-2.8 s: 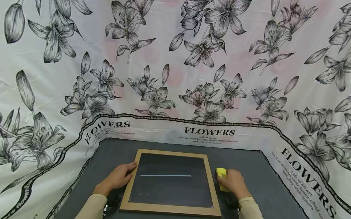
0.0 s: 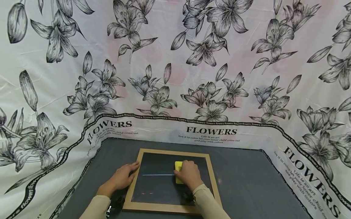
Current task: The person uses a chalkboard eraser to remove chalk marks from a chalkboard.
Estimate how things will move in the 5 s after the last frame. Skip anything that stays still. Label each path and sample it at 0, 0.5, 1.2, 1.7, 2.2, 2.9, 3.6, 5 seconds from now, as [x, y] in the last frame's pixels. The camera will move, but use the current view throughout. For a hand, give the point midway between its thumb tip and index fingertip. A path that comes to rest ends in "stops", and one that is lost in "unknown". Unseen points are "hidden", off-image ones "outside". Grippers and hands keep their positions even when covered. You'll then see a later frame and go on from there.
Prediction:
yellow chalkboard eraser: [179, 172] [173, 172] [162, 171] [156, 171] [151, 171] [148, 171] [148, 171] [155, 172]
right hand: [181, 168] [175, 168] [165, 167] [158, 167] [153, 167] [150, 167] [150, 167] [158, 169]

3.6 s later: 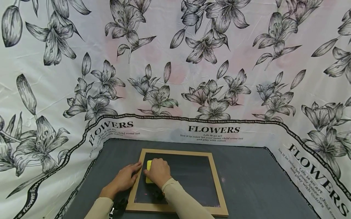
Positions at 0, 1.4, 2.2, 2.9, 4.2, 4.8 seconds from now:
yellow chalkboard eraser: [150, 172] [158, 172] [165, 172] [176, 171] [194, 173] [201, 173]
right hand: [153, 168] [160, 169] [167, 168] [177, 168] [196, 170] [203, 170]

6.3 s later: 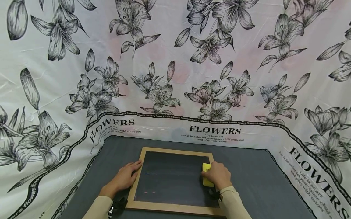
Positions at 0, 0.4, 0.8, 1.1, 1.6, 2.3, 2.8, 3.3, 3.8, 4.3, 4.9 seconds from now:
yellow chalkboard eraser: [207, 174] [206, 174] [202, 174] [198, 173] [191, 173] [182, 172] [176, 172] [169, 172] [164, 172] [159, 172] [158, 172]
right hand: [209, 171] [208, 170] [204, 170] [200, 170] [193, 170] [184, 169] [177, 169] [171, 168] [166, 168] [161, 168] [160, 168]

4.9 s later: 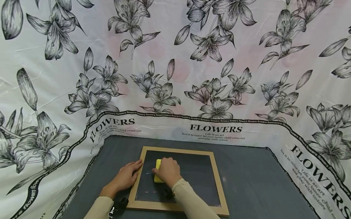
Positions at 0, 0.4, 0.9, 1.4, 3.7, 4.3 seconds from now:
yellow chalkboard eraser: [159, 171] [160, 171] [165, 171] [170, 172] [199, 173] [205, 174]
right hand: [161, 167] [163, 167] [168, 168] [172, 168] [201, 170] [207, 171]

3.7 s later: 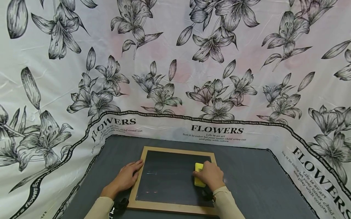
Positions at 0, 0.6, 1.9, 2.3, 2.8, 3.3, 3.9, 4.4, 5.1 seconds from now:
yellow chalkboard eraser: [200, 174] [206, 175] [203, 175] [201, 175] [198, 174] [195, 174] [191, 174] [187, 173] [181, 173]
right hand: [202, 171] [208, 172] [205, 172] [203, 172] [200, 172] [197, 172] [193, 171] [188, 170] [184, 170]

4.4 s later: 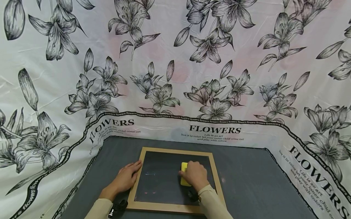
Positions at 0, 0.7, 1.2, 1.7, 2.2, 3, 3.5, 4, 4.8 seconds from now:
yellow chalkboard eraser: [185, 173] [180, 173] [177, 173] [174, 172] [171, 172] [167, 171] [163, 171] [159, 171] [156, 171]
right hand: [187, 170] [182, 170] [178, 170] [175, 169] [173, 168] [168, 168] [165, 168] [161, 167] [159, 167]

